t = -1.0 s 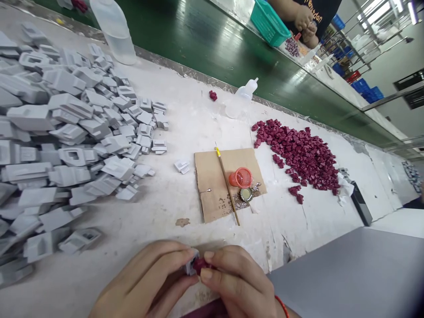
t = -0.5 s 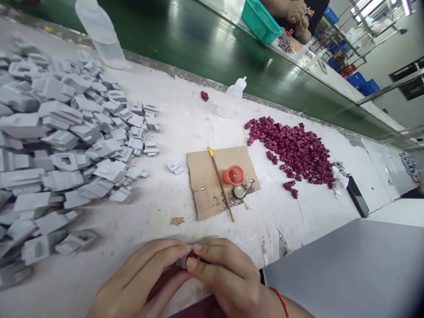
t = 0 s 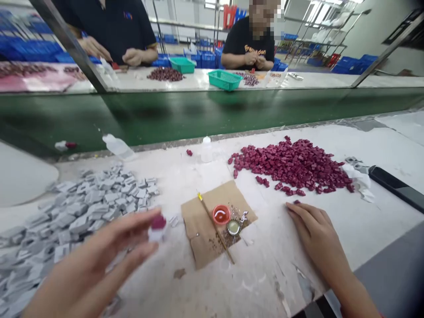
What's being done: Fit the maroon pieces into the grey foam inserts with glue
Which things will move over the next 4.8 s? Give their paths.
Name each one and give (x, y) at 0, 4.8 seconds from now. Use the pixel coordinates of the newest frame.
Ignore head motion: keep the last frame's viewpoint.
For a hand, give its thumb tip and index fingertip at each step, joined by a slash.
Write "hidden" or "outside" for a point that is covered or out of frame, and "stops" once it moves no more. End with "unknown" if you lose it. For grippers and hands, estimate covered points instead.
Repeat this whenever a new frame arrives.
grey foam insert: (156, 233) (62, 140)
maroon piece: (158, 223) (73, 139)
left hand: (152, 241)/(150, 213) (186, 143)/(179, 137)
right hand: (293, 215)/(286, 204) (305, 219)/(300, 211)

